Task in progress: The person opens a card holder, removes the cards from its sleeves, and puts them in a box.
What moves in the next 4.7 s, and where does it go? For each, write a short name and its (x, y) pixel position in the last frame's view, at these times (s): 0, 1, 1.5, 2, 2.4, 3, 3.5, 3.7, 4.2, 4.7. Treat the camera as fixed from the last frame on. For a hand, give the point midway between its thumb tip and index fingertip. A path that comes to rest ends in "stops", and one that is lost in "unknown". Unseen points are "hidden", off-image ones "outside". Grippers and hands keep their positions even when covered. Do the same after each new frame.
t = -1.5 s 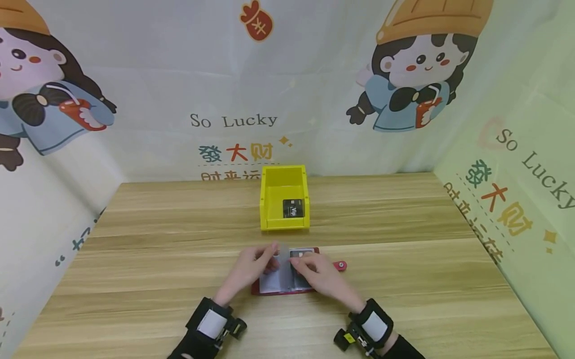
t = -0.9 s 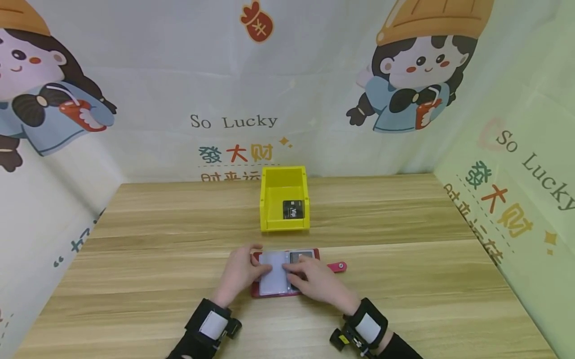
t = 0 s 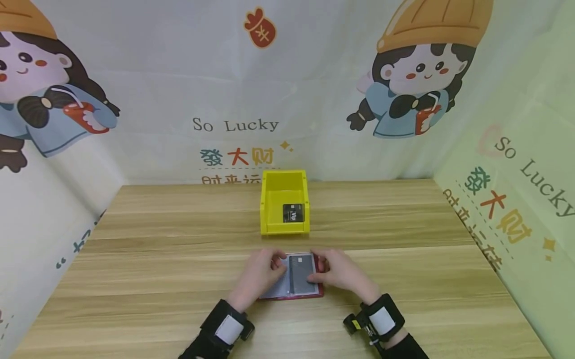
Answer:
black chip card: (304, 274) (303, 275) (303, 275) (303, 275) (302, 275) (297, 275) (293, 275) (290, 274) (281, 271) (276, 265)
left hand: (278, 257) (283, 260) (283, 264) (283, 266) (283, 266) (279, 266) (273, 264) (272, 263) (269, 258) (264, 252)

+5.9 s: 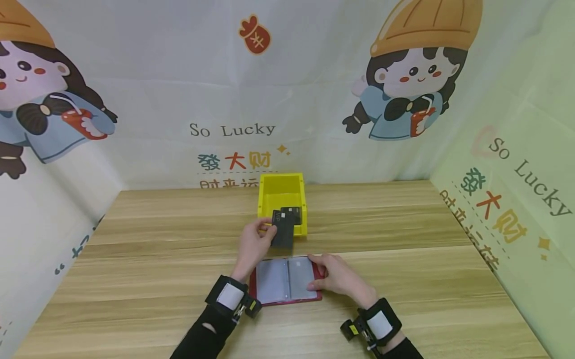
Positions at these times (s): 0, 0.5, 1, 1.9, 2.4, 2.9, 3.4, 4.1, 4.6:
black chip card: (283, 229) (285, 219) (287, 211) (291, 213) stops
left hand: (269, 221) (273, 212) (275, 207) (280, 212) (283, 219) (285, 218) (290, 216) (282, 267) (278, 268)

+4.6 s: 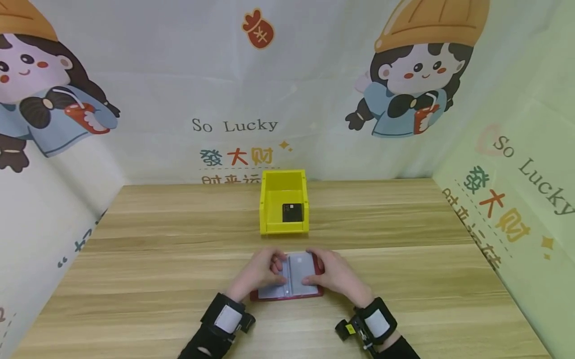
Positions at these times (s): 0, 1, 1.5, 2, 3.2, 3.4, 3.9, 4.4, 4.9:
left hand: (279, 265) (279, 257) (275, 252) (265, 256) (284, 260) stops
right hand: (297, 259) (292, 263) (280, 262) (272, 273) (298, 263) stops

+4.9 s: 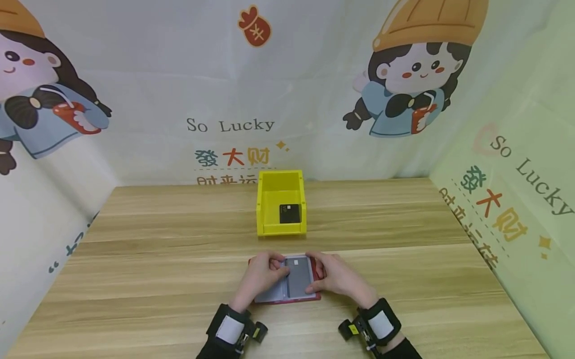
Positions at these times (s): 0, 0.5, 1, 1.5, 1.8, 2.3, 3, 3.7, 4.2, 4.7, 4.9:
black chip card: (299, 277) (300, 277) (299, 277) (299, 277) (298, 277) (292, 278) (274, 275) (270, 267) (274, 249) (283, 227) (286, 218)
left hand: (280, 259) (281, 259) (281, 259) (282, 259) (281, 258) (276, 258) (265, 257) (262, 249) (265, 234) (269, 216) (272, 209)

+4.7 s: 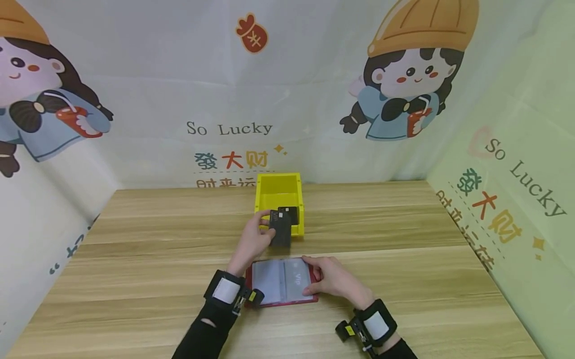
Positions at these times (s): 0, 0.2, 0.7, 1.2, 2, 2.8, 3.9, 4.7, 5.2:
black chip card: (280, 228) (284, 220) (286, 208) (289, 210) (290, 215) stops
left hand: (267, 218) (270, 211) (277, 203) (279, 206) (279, 217) (282, 241) (271, 274) (271, 274) (269, 264)

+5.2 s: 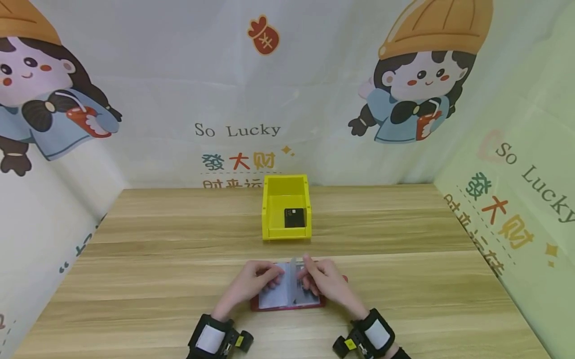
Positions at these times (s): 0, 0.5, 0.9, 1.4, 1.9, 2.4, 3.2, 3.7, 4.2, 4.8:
left hand: (276, 265) (268, 262) (262, 260) (263, 262) (270, 265) (286, 266) (282, 266) (284, 263) (286, 265) (279, 265)
right hand: (294, 264) (283, 274) (283, 283) (287, 272) (302, 268) stops

